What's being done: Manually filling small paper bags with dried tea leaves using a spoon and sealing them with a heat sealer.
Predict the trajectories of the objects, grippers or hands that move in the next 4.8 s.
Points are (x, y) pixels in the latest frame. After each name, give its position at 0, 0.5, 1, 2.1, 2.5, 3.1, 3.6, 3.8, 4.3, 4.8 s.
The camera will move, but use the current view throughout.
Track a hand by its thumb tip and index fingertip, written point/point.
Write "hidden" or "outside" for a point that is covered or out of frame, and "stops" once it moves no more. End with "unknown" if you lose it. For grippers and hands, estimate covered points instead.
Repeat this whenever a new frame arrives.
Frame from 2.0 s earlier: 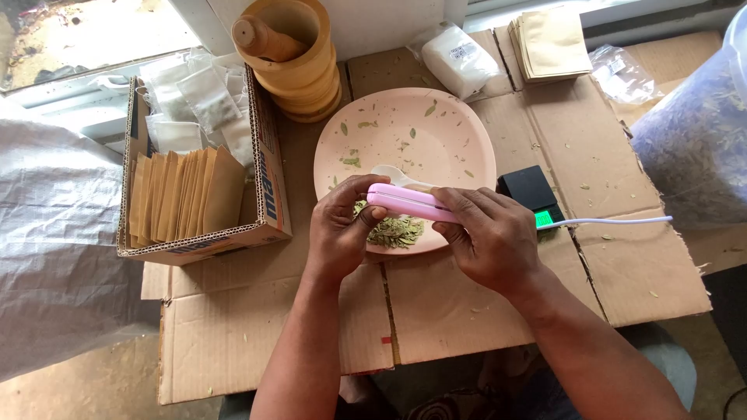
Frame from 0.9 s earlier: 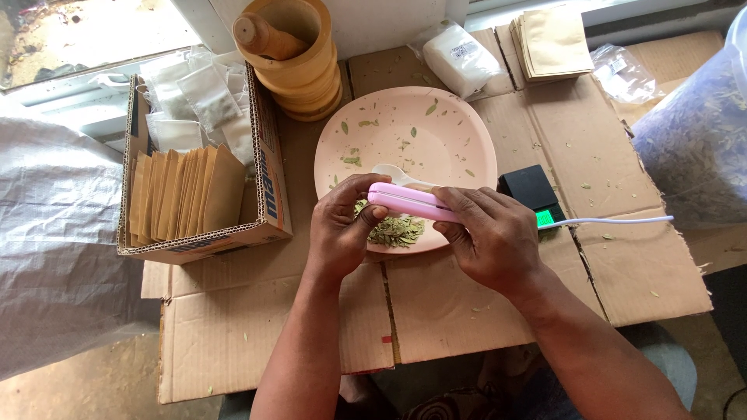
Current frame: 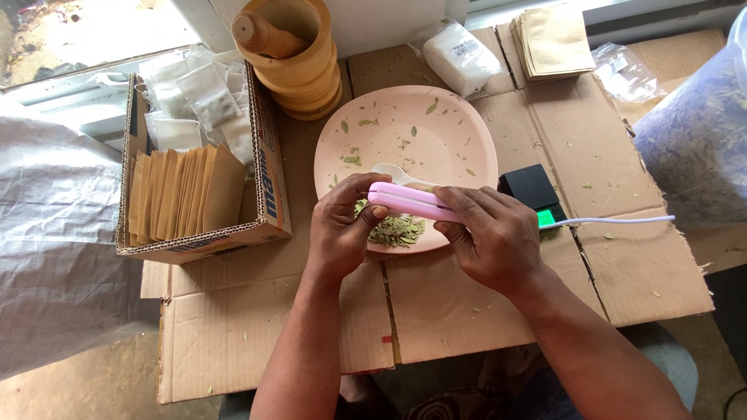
pink heat sealer: (430, 204) (430, 202) (437, 197) (573, 145) (577, 144) (579, 151) stops
white filled tea bag: hidden hidden (399, 211) (354, 212) (371, 273) (371, 268) (365, 259) stops
brown paper pouch: (556, 41) (556, 41) (556, 41) (556, 41) (556, 41) (556, 41) (556, 41) (563, 38) (563, 19) (448, 279)
left hand: (387, 205)/(386, 177) (391, 205)/(390, 170) (396, 204)/(391, 174) (340, 197)/(343, 193) (355, 249)/(355, 244) (349, 250)/(328, 229) (346, 247)/(322, 227) (345, 248)/(322, 227) (340, 251)/(321, 230) (435, 270)/(426, 217)
right hand: (434, 216)/(433, 191) (435, 214)/(435, 189) (438, 214)/(442, 183) (566, 158)/(594, 132) (572, 150)/(596, 138) (592, 111)/(603, 102) (551, 62)/(594, 63) (557, 62)/(595, 58) (612, 27)/(606, 29) (456, 228)/(448, 214)

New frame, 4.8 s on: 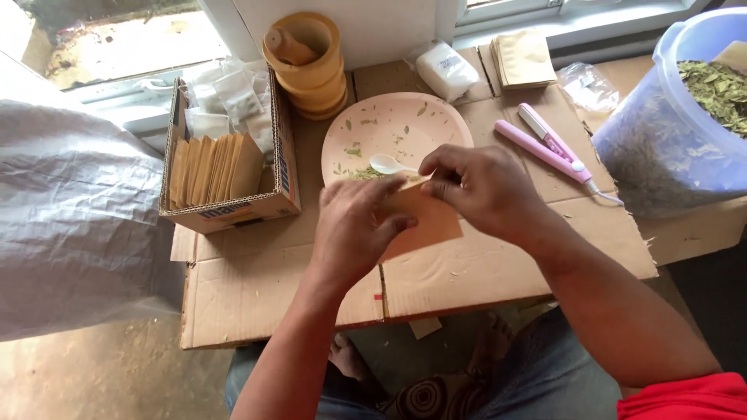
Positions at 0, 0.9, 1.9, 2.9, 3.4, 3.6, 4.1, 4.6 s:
brown paper pouch: (420, 218) (394, 245) (395, 253) (398, 263) (400, 266) (403, 267) (398, 263) (405, 238)
left hand: (414, 222)/(407, 178) (401, 243)/(392, 206) (398, 241)/(395, 219) (397, 252)/(400, 224) (405, 252)/(404, 229) (407, 256)/(409, 231) (406, 247)/(402, 221) (398, 257)/(396, 215)
right hand: (428, 183)/(422, 173) (418, 231)/(410, 216) (421, 234)/(413, 228) (428, 246)/(420, 235) (429, 247)/(423, 237) (431, 248)/(427, 238) (425, 239)/(417, 243) (433, 224)/(426, 229)

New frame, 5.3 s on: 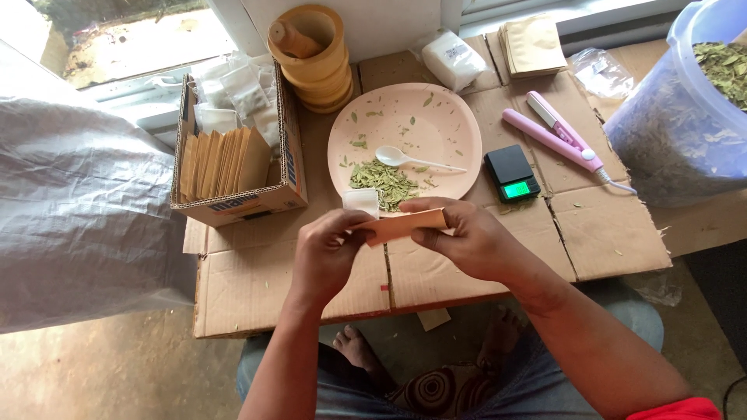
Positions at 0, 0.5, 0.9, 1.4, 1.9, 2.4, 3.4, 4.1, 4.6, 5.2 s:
white filled tea bag: (362, 203) (362, 203) (362, 203) (362, 203) (362, 203) (362, 203) (353, 208) (388, 237) stops
brown paper pouch: (399, 225) (352, 252) (332, 247) (349, 253) (342, 258) (330, 259) (303, 252) (323, 234) stops
left hand: (371, 229)/(374, 222) (315, 244)/(303, 206) (297, 232)/(292, 210) (319, 230)/(322, 211) (314, 233)/(317, 216) (299, 236)/(307, 222) (260, 237)/(279, 224) (280, 221)/(295, 208) (281, 221)/(298, 205) (288, 222)/(288, 201)
right hand: (416, 236)/(406, 229) (366, 262)/(372, 252) (379, 275)/(375, 266) (373, 276)/(375, 275) (368, 284)/(376, 286) (365, 284)/(359, 281) (352, 198)/(363, 191) (402, 214)/(400, 214) (404, 216)/(401, 216) (410, 220)/(411, 223)

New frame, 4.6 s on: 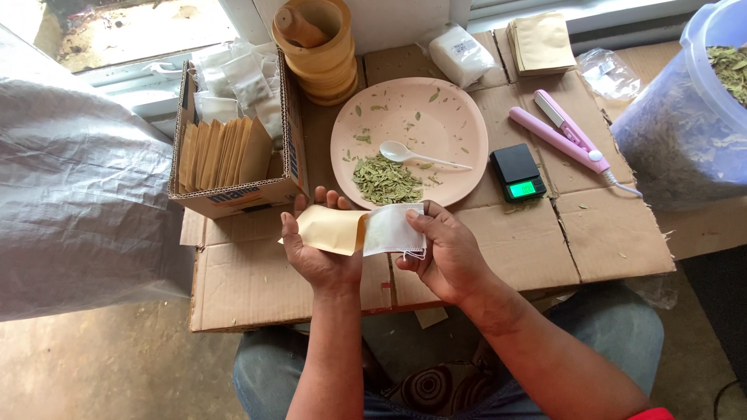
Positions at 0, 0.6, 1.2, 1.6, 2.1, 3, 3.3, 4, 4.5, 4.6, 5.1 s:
white filled tea bag: (393, 230) (394, 232) (398, 230) (411, 225) (405, 228) (402, 240) (400, 238) (400, 242) hidden hidden hidden
brown paper pouch: (328, 230) (330, 229) (335, 225) (354, 209) (360, 205) (378, 208) (379, 208) (382, 211) (394, 194) stops
left hand: (284, 214)/(301, 198) (292, 216)/(291, 195) (299, 214)/(293, 190) (321, 192)/(317, 168) (320, 187)/(335, 163) (327, 180)/(360, 163) (325, 183)/(364, 165) (325, 188)/(369, 170) (389, 213)/(377, 187) (378, 202)/(381, 193) (371, 204)/(381, 193)
right hand: (411, 212)/(406, 212) (416, 217)/(416, 220) (397, 227)/(411, 219) (399, 217)/(416, 213) (407, 221)/(417, 208) (409, 236)/(411, 228) (414, 234)/(415, 227) (402, 236)/(416, 232) (405, 209)/(415, 204) (405, 211)/(410, 202) (401, 203)/(409, 198)

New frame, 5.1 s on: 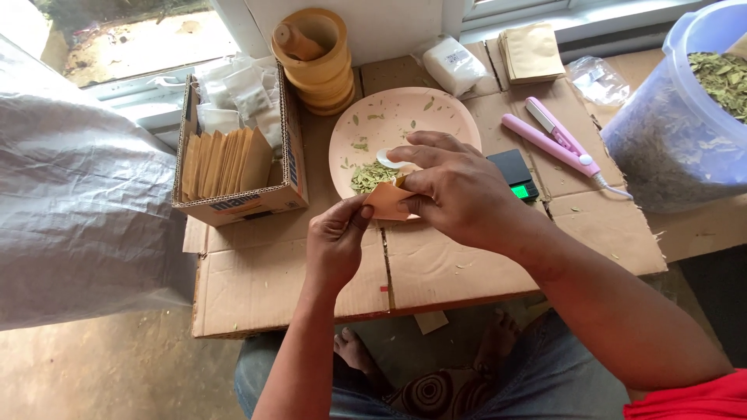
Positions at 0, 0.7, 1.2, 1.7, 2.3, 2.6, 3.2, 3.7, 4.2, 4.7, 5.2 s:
brown paper pouch: (389, 202) (396, 207) (390, 204) (383, 195) (381, 197) (380, 197) (376, 200) (375, 202) stops
left hand: (368, 208)/(377, 197) (376, 208)/(384, 201) (371, 210)/(379, 200) (369, 203)/(375, 195) (367, 201)/(373, 194) (361, 201)/(367, 196) (383, 211)/(377, 205) (379, 209)/(375, 212) (376, 207)/(372, 209) (380, 198)/(372, 195) (362, 190)/(366, 196)
right hand: (397, 206)/(405, 201) (396, 222)/(422, 206) (399, 215)/(409, 206) (394, 209)/(397, 197) (389, 207)/(399, 200) (393, 202)/(401, 201) (389, 206)/(397, 200) (387, 200)/(392, 196) (385, 191)/(389, 192) (387, 185)/(378, 164) (390, 184)/(386, 173)

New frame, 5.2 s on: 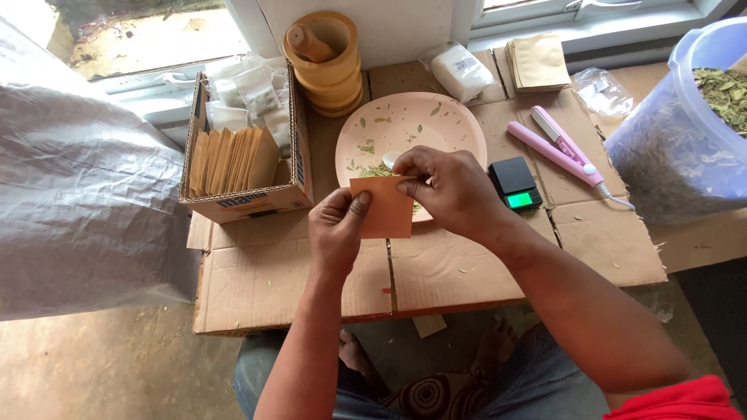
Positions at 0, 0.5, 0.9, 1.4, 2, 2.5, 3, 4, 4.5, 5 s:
pink heat sealer: (558, 150) (558, 150) (558, 150) (557, 147) (460, 177) (413, 204) (403, 205) stops
brown paper pouch: (382, 207) (381, 204) (371, 214) (375, 216) (376, 220) (374, 225) stops
left hand: (371, 191)/(374, 197) (374, 205)/(370, 199) (360, 217)/(356, 210) (362, 221)/(360, 213) (364, 224)/(361, 215) stops
right hand: (399, 186)/(396, 174) (405, 180)/(404, 167) (481, 151)/(479, 131) (549, 161)/(567, 139) (471, 201)/(465, 164) (420, 222)/(415, 187) (412, 222)/(404, 190) stops

